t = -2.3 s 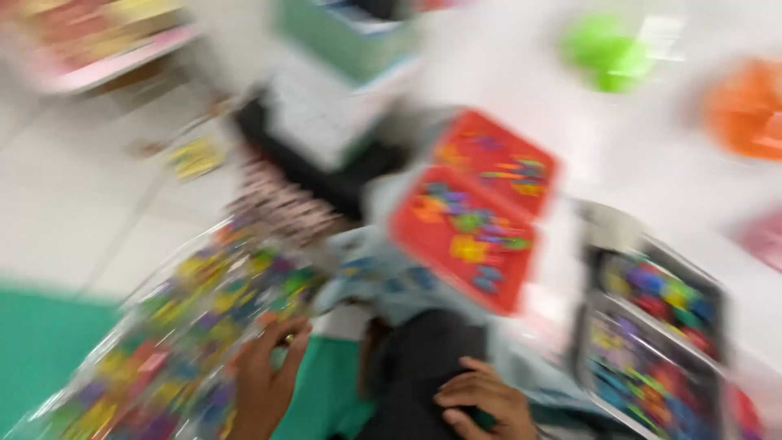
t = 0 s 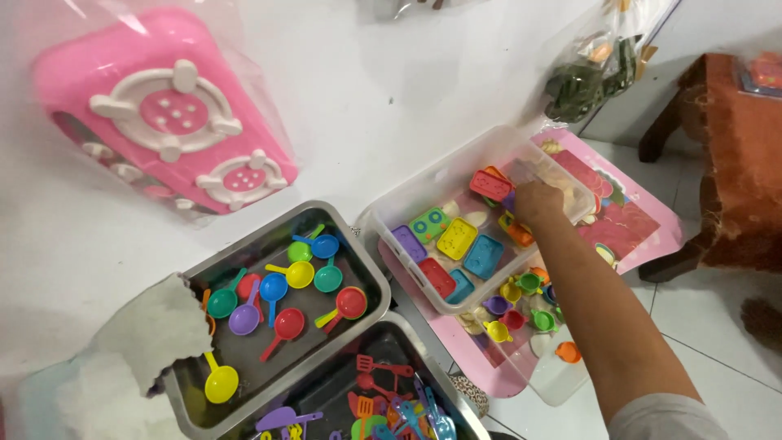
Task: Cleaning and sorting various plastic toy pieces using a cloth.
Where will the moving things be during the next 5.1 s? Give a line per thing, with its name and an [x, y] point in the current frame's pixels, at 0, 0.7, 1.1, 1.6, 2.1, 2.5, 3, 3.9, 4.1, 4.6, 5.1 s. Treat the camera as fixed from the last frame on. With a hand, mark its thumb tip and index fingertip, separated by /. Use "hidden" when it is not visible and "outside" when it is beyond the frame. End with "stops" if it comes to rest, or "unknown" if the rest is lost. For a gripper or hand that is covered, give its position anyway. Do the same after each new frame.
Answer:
small purple toy stove: [510, 200] [371, 284] outside outside outside outside outside outside outside outside outside
grey and purple cloth: [144, 336] [144, 336] [144, 336] [146, 335] [241, 390] outside outside outside outside [249, 395] [257, 396]
right hand: [520, 206]/[524, 205] [418, 221]/[397, 227] outside [149, 369]/[148, 350] [215, 418]/[211, 419] outside outside/[205, 439] outside outside [224, 428]/[226, 376] [227, 432]/[227, 382]

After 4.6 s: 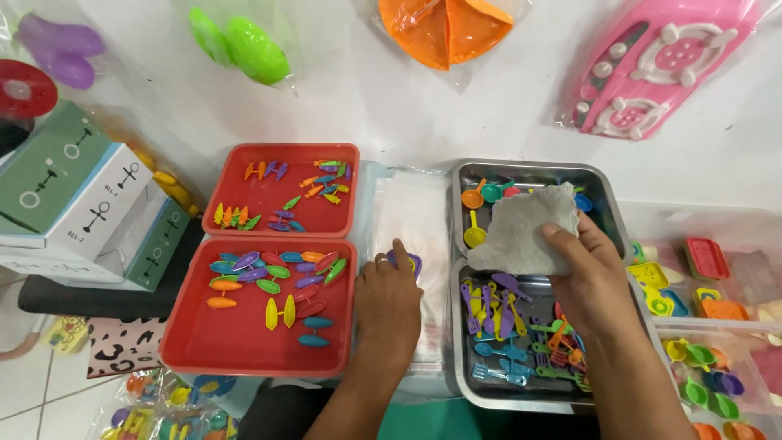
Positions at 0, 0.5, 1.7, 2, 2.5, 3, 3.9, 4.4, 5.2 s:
small purple toy stove: [404, 265] [418, 260] hidden hidden [410, 287] [409, 251] hidden hidden hidden
grey and purple cloth: [525, 232] [535, 234] [451, 260] [446, 274] [459, 270] [442, 257] [441, 272] [413, 317] [396, 360]
left hand: [416, 291]/[395, 247] [417, 286]/[404, 229] [389, 254]/[449, 242] [383, 256]/[440, 234] [389, 249]/[436, 223] [385, 239]/[441, 235] [403, 294]/[449, 265] [364, 376]/[422, 314] [329, 376]/[402, 308]
right hand: [550, 227]/[545, 204] [558, 228]/[553, 206] [436, 333]/[412, 269] [434, 328]/[413, 279] [451, 306]/[435, 269] [451, 318]/[429, 244] [479, 422]/[444, 348] outside/[395, 402] outside/[382, 433]

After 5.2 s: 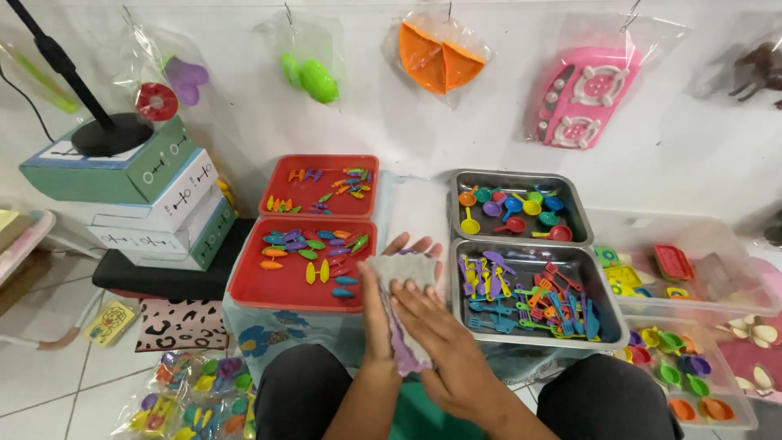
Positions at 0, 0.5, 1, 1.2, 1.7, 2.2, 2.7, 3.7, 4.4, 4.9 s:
small purple toy stove: hidden hidden hidden [373, 259] [361, 268] [347, 277] [386, 280] [374, 278] [407, 289] [388, 268]
grey and purple cloth: [404, 297] [398, 277] [403, 274] [388, 302] [414, 270] [387, 308] [415, 283] [409, 299] [426, 274] [405, 296]
left hand: [363, 267]/[410, 237] [353, 267]/[395, 242] [370, 272]/[411, 249] [324, 266]/[378, 233] [383, 271]/[425, 254] [301, 266]/[347, 232] [354, 256]/[401, 228] [348, 264]/[379, 232] [385, 259]/[428, 257] [351, 259]/[402, 233]
right hand: [420, 353]/[397, 296] [416, 341]/[388, 282] [410, 328]/[394, 272] [399, 348]/[377, 308] [425, 328]/[405, 270] [397, 352]/[376, 314] [417, 322]/[405, 282] [419, 327]/[404, 288] [428, 307]/[418, 273] [418, 332]/[398, 294]

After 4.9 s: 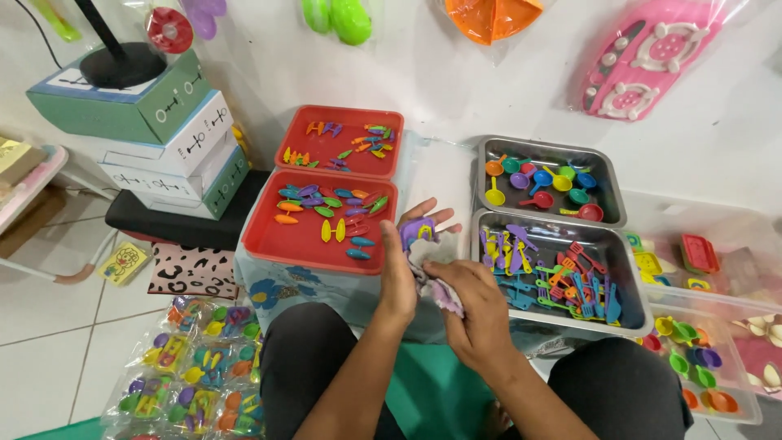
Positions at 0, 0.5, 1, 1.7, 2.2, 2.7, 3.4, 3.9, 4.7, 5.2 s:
small purple toy stove: [418, 237] [416, 232] [417, 242] [418, 256] [390, 236] [396, 224] [410, 224] [421, 224] [437, 260] [418, 233]
grey and purple cloth: [436, 269] [422, 274] [457, 242] [444, 255] [419, 265] [413, 273] [456, 241] [421, 261] [454, 250] [431, 270]
left hand: [380, 225]/[434, 201] [365, 222]/[430, 202] [451, 243]/[465, 266] [399, 219]/[428, 203] [358, 221]/[388, 203] [369, 220]/[394, 203] [437, 249]/[447, 271] [368, 224]/[428, 201] [416, 233]/[444, 242] [378, 235]/[431, 207]
right hand: [446, 307]/[429, 266] [430, 316]/[411, 275] [467, 262]/[455, 225] [456, 285]/[446, 249] [435, 306]/[420, 266] [419, 319]/[404, 277] [458, 272]/[452, 233] [433, 312]/[415, 259] [472, 287]/[457, 239] [444, 311]/[421, 272]

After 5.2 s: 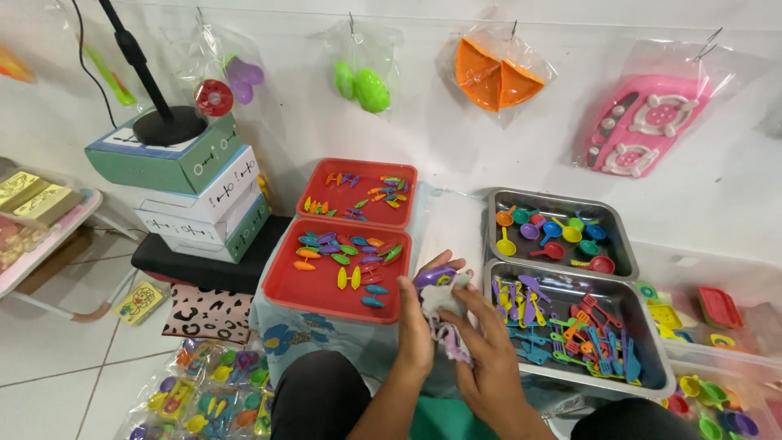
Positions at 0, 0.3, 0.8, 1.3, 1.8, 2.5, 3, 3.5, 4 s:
small purple toy stove: [434, 280] [417, 282] [424, 301] [425, 299] hidden hidden [459, 317] [402, 282] [454, 298]
grey and purple cloth: [447, 315] [433, 322] [469, 314] [464, 322] [450, 302] [455, 294] [476, 291] [435, 313] [464, 288]
left hand: [397, 281]/[446, 255] [364, 281]/[423, 249] [375, 282]/[425, 258] [390, 272]/[427, 258] [413, 286]/[446, 277] [416, 284]/[418, 279] [443, 283]/[463, 307] [373, 267]/[406, 245] [428, 286]/[462, 256]
right hand: [460, 357]/[438, 317] [449, 366]/[428, 331] [468, 339]/[468, 323] [472, 328]/[459, 309] [445, 331]/[439, 316] [441, 337]/[437, 305] [482, 328]/[474, 286] [454, 364]/[435, 315] [454, 327]/[460, 281]

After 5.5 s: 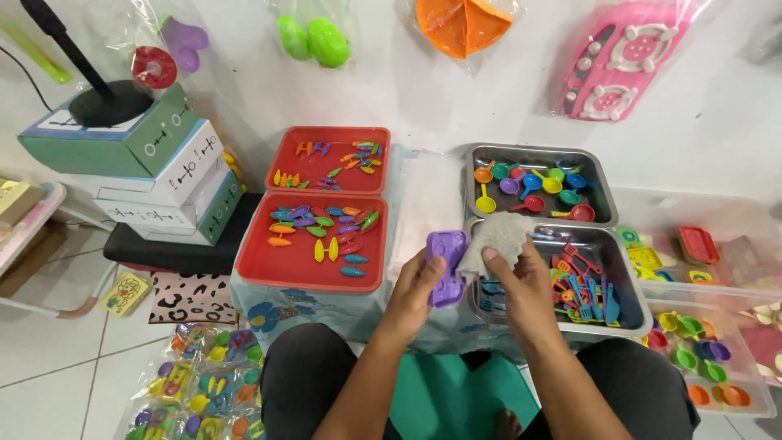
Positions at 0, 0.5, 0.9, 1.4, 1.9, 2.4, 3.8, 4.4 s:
small purple toy stove: [446, 266] [431, 260] [444, 265] [455, 273] [440, 265] [435, 260] [436, 258] [446, 263]
grey and purple cloth: [495, 243] [480, 256] [491, 258] [485, 261] [488, 268] [487, 278] [484, 270] [472, 277]
left hand: [438, 261]/[455, 261] [431, 249]/[446, 245] [444, 253]/[460, 242] [455, 262]/[472, 252] [430, 252]/[450, 246] [420, 248]/[441, 241] [431, 251]/[443, 237] [429, 246]/[446, 241]
right hand: [484, 252]/[487, 238] [478, 259]/[487, 260] [483, 252]/[490, 250] [474, 261]/[480, 255] [494, 261]/[488, 252] [493, 263]/[489, 255] [462, 281]/[461, 252] [464, 268]/[455, 250]

